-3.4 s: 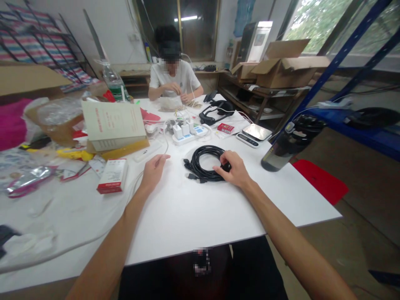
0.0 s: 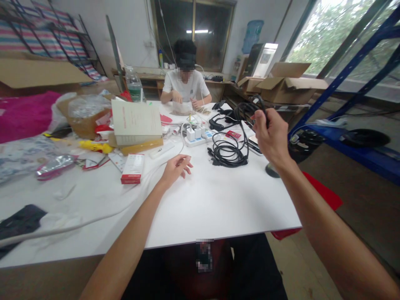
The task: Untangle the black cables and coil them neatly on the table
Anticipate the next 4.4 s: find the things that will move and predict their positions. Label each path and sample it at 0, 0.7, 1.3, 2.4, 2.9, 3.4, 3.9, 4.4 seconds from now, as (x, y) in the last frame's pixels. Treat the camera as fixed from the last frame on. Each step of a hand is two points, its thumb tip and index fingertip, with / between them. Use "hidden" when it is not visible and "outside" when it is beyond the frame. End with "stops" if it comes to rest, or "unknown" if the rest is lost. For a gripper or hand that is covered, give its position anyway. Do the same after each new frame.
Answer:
black cable: hidden (279, 85) (289, 55) (376, 88) (286, 121) (241, 170) (205, 180) (200, 178)
left hand: (190, 157)/(190, 158) (191, 158)/(191, 160) (190, 157)/(189, 157) (230, 144)/(231, 142) (262, 232)/(257, 214) (187, 230)/(193, 214) (199, 201)/(204, 203) (192, 171)/(189, 160)

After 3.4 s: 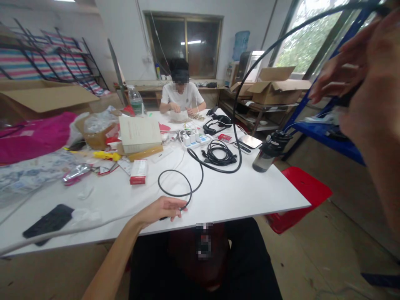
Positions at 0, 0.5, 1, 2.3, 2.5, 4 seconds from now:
black cable: (225, 167) (198, 178) (195, 176) stops
left hand: (183, 214)/(189, 205) (193, 194)/(198, 196) (188, 171)/(186, 162) (183, 160)/(184, 159) stops

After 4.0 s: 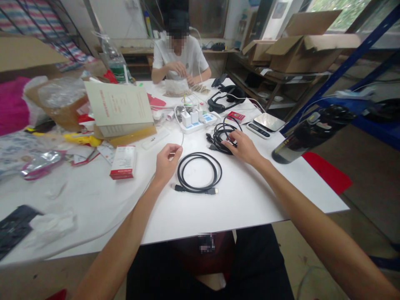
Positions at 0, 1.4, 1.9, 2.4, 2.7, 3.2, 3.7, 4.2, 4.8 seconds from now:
black cable: (227, 136) hidden hidden (251, 151) (238, 171) (252, 149) (195, 159) (226, 145) (198, 165)
left hand: (182, 149)/(181, 150) (181, 149)/(180, 150) (186, 153)/(184, 147) (190, 156)/(188, 151) (188, 154)/(187, 150) (183, 148)/(184, 149) (187, 156)/(192, 155) (186, 153)/(191, 154) (182, 145)/(187, 152)

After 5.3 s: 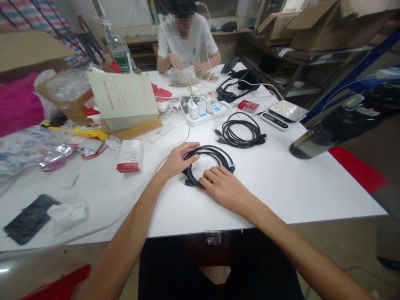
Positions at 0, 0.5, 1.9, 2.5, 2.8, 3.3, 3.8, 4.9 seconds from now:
black cable: (241, 130) (241, 130) (307, 87) (299, 209) (288, 204) (371, 192) (308, 203) (286, 167)
left hand: (201, 156)/(200, 145) (195, 156)/(204, 149) (296, 108)/(286, 112) (283, 227)/(284, 226) (275, 226)/(280, 194) (275, 229)/(260, 179) (270, 222)/(270, 216) (238, 192)/(231, 167)
right hand: (201, 191)/(203, 184) (252, 254)/(270, 238) (259, 259)/(271, 248) (310, 248)/(323, 237) (305, 233)/(299, 226) unknown

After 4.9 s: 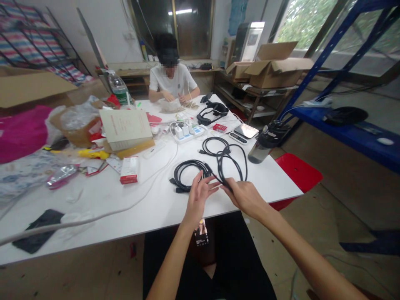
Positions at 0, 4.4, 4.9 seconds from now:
black cable: (232, 167) (191, 170) (191, 170)
right hand: (221, 188)/(223, 184) (213, 161)/(219, 161) (208, 167)/(214, 169)

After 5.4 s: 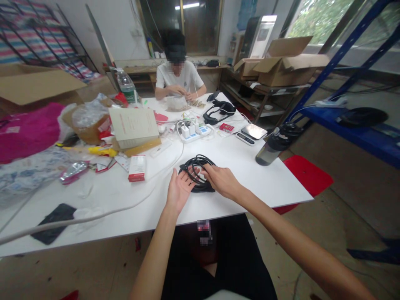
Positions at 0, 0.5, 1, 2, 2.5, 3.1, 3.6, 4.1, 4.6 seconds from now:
black cable: (198, 168) (235, 151) (250, 147) (198, 172) (195, 168) (199, 174) (210, 167) stops
left hand: (179, 167)/(190, 168) (183, 173)/(185, 167) (184, 173)/(185, 166) (184, 174)/(187, 168) (184, 168)/(181, 163) (184, 174)/(182, 164) (205, 165)/(199, 156) (186, 149)/(189, 150) (191, 153)/(190, 151)
right hand: (202, 172)/(205, 173) (348, 67)/(311, 96) (397, 45)/(304, 74) (194, 192)/(198, 188) (191, 193)/(198, 185) (195, 197)/(202, 188) (215, 178)/(220, 173) (230, 153)/(232, 158) (226, 146)/(235, 157)

